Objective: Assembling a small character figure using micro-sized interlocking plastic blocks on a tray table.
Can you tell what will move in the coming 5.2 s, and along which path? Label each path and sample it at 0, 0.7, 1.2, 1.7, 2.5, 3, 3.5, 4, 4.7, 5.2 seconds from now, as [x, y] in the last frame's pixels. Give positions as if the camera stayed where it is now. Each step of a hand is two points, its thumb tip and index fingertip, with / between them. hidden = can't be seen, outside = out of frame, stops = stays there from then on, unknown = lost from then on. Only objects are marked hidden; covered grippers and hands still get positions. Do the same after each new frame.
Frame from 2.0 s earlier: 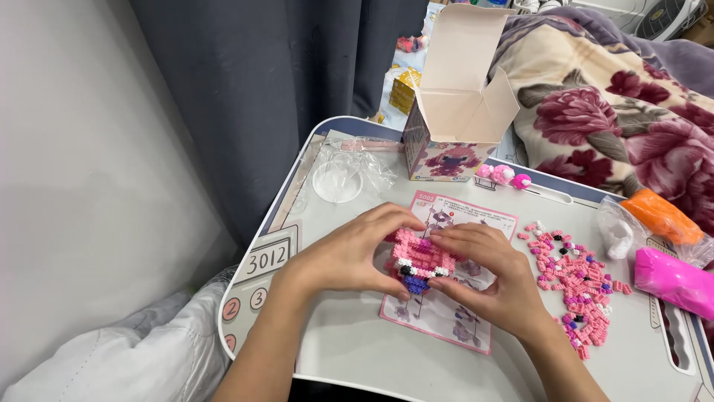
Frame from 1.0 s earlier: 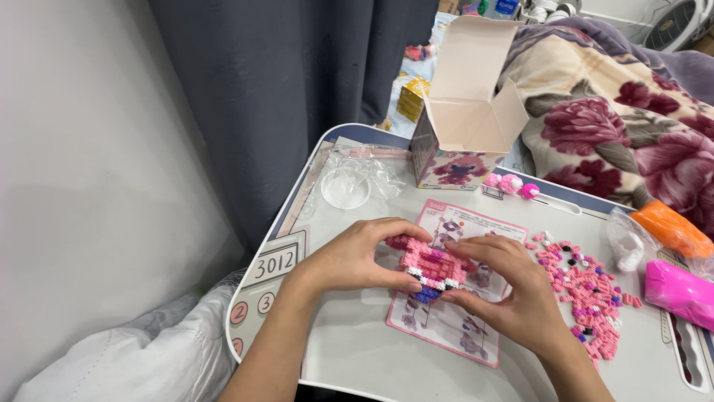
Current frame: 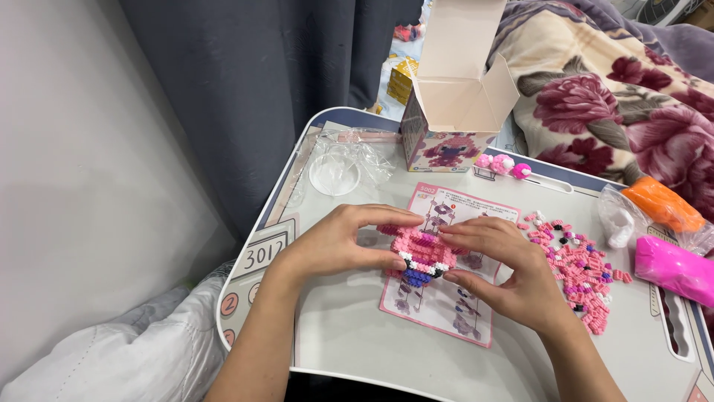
left hand: [405, 265]/[423, 224] [405, 259]/[419, 227] [405, 261]/[419, 227] [405, 263]/[419, 228] [406, 263]/[420, 228] [404, 264]/[417, 228] [404, 263]/[418, 228] [390, 227]/[396, 197] [406, 261]/[416, 229] [406, 259]/[415, 226]
right hand: [445, 277]/[443, 241] [511, 237]/[496, 209] [516, 230]/[496, 209] [510, 230]/[491, 214] [505, 233]/[487, 219] [487, 243]/[477, 229] [460, 251]/[456, 226] [491, 229]/[478, 217] [480, 240]/[464, 229] [520, 214]/[515, 197]

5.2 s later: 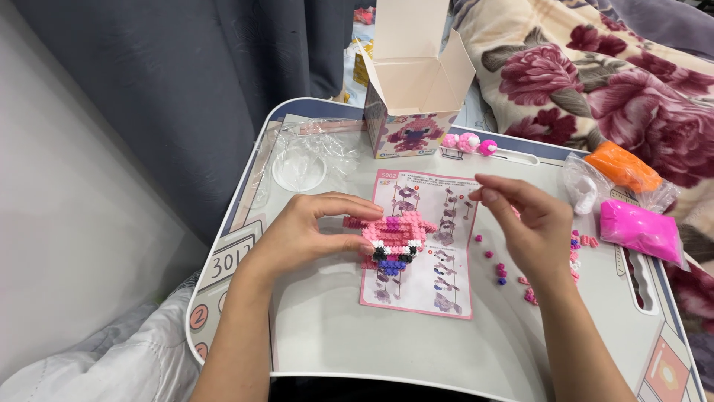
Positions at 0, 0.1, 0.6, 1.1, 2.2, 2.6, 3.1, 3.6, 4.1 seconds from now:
pink block character figure: [392, 241] [393, 242] [392, 242] [390, 243] [399, 250] [422, 244] [425, 245] [428, 247] [432, 248]
left hand: [373, 251]/[380, 217] [373, 252]/[379, 218] [372, 254]/[379, 218] [370, 250]/[379, 219] [378, 264]/[381, 218] [406, 288]/[396, 228] [409, 281]/[411, 237] [419, 284]/[422, 247] [432, 292]/[438, 239]
right hand: [484, 194]/[478, 176] [491, 191]/[486, 178] [457, 206]/[444, 203] [424, 233]/[417, 211] [418, 269]/[408, 236] [452, 292]/[446, 218] [445, 286]/[442, 235] [448, 275]/[444, 249] [445, 280]/[447, 246]

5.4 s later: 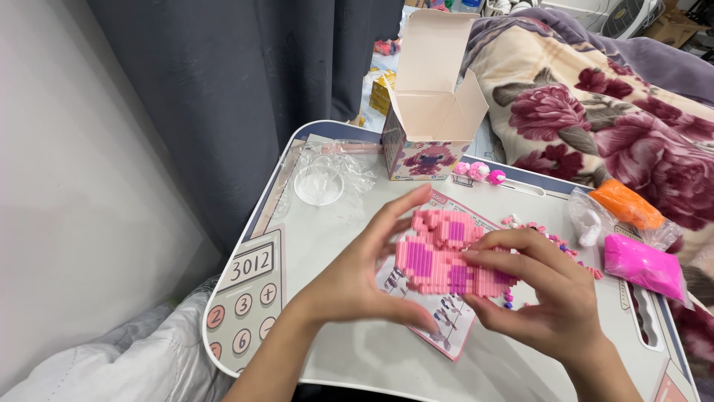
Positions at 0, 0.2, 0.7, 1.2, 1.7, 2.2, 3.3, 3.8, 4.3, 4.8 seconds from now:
pink block character figure: [453, 259] [450, 274] [459, 256] [446, 263] [461, 286] [463, 281] [472, 272] [481, 278] [489, 299] [492, 299]
small pink block section: hidden hidden [411, 240] [358, 222] [370, 233] stops
left hand: [429, 328]/[429, 192] [408, 239]/[455, 221] [412, 217]/[431, 231] [361, 245]/[371, 222] [445, 311]/[445, 268] [452, 311]/[443, 273] [454, 298]/[447, 278] [468, 305]/[470, 250] [489, 338]/[484, 256] [494, 333]/[482, 259]
right hand: [464, 291]/[473, 257] [466, 307]/[463, 271] [493, 254]/[471, 235] [449, 293]/[451, 252] [455, 313]/[472, 275] [456, 302]/[473, 266] [458, 291]/[468, 258] [473, 307]/[479, 268] [483, 324]/[499, 292] [487, 326]/[498, 292]

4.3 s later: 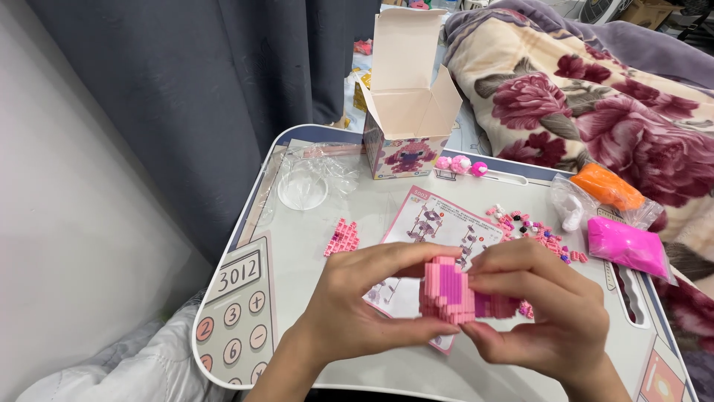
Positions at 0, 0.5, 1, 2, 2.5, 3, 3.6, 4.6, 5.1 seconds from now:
pink block character figure: [461, 293] [463, 292] [451, 268] [458, 268] [464, 270] [464, 286] [464, 268] [472, 265] [453, 255]
left hand: [460, 332]/[450, 251] [465, 325]/[450, 254] [433, 295]/[423, 232] [442, 296]/[436, 234] [449, 299]/[449, 234] [460, 334]/[459, 251] [460, 307]/[451, 248] [471, 300]/[467, 239] [458, 280]/[455, 228]
right hand: [458, 318]/[473, 285] [462, 319]/[471, 285] [468, 297]/[472, 259] [444, 290]/[452, 247] [442, 293]/[457, 245] [451, 318]/[462, 261] [492, 296]/[488, 235] [484, 295]/[495, 233] [458, 273]/[468, 239]

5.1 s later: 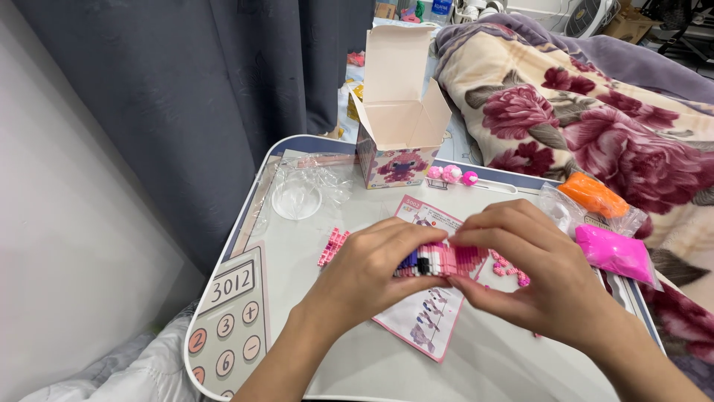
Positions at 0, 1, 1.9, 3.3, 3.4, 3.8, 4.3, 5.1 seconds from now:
pink block character figure: [442, 261] [448, 274] [449, 285] [468, 268] [460, 262] [455, 249] [476, 256] [461, 267]
left hand: [447, 285]/[444, 235] [467, 312]/[463, 252] [482, 311]/[475, 259] [474, 282]/[469, 245] [472, 267]/[463, 237] [427, 261]/[442, 233] [432, 263]/[433, 254] [448, 243]/[441, 235]
right hand: [447, 279]/[456, 245] [475, 298]/[486, 272] [486, 307]/[491, 279] [489, 282]/[491, 246] [487, 267]/[488, 240] [484, 248]/[477, 224] [487, 233]/[466, 220] [470, 252]/[457, 223]

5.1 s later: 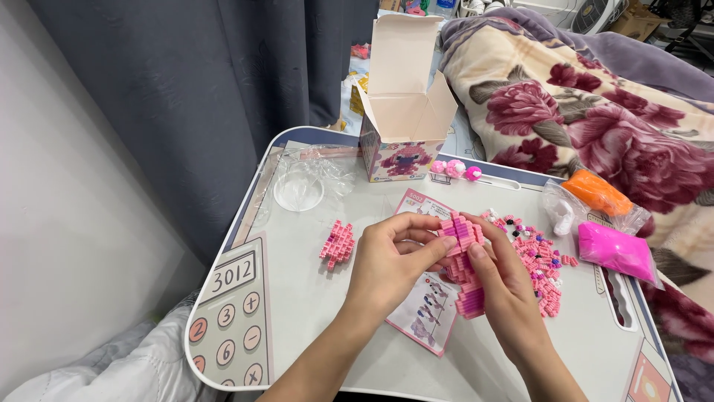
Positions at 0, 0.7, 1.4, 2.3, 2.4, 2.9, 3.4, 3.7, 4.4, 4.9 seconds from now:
pink block character figure: [465, 262] [465, 270] [465, 268] [464, 263] [459, 258] [423, 276] [425, 271] [425, 270] [421, 271] [427, 276]
left hand: [453, 239]/[446, 230] [452, 241]/[446, 237] [451, 235]/[444, 230] [449, 241]/[443, 224] [444, 247]/[440, 236] [406, 278]/[404, 269] [397, 281]/[401, 273] [397, 282]/[401, 275] [397, 282]/[402, 274] [413, 286]/[431, 262]
right hand: [475, 247]/[462, 218] [471, 253]/[459, 223] [472, 252]/[458, 216] [444, 275]/[440, 217] [441, 273]/[439, 207] [417, 296]/[409, 251] [427, 292]/[425, 238] [440, 278]/[433, 256] [431, 299]/[426, 268] [434, 305]/[432, 266]

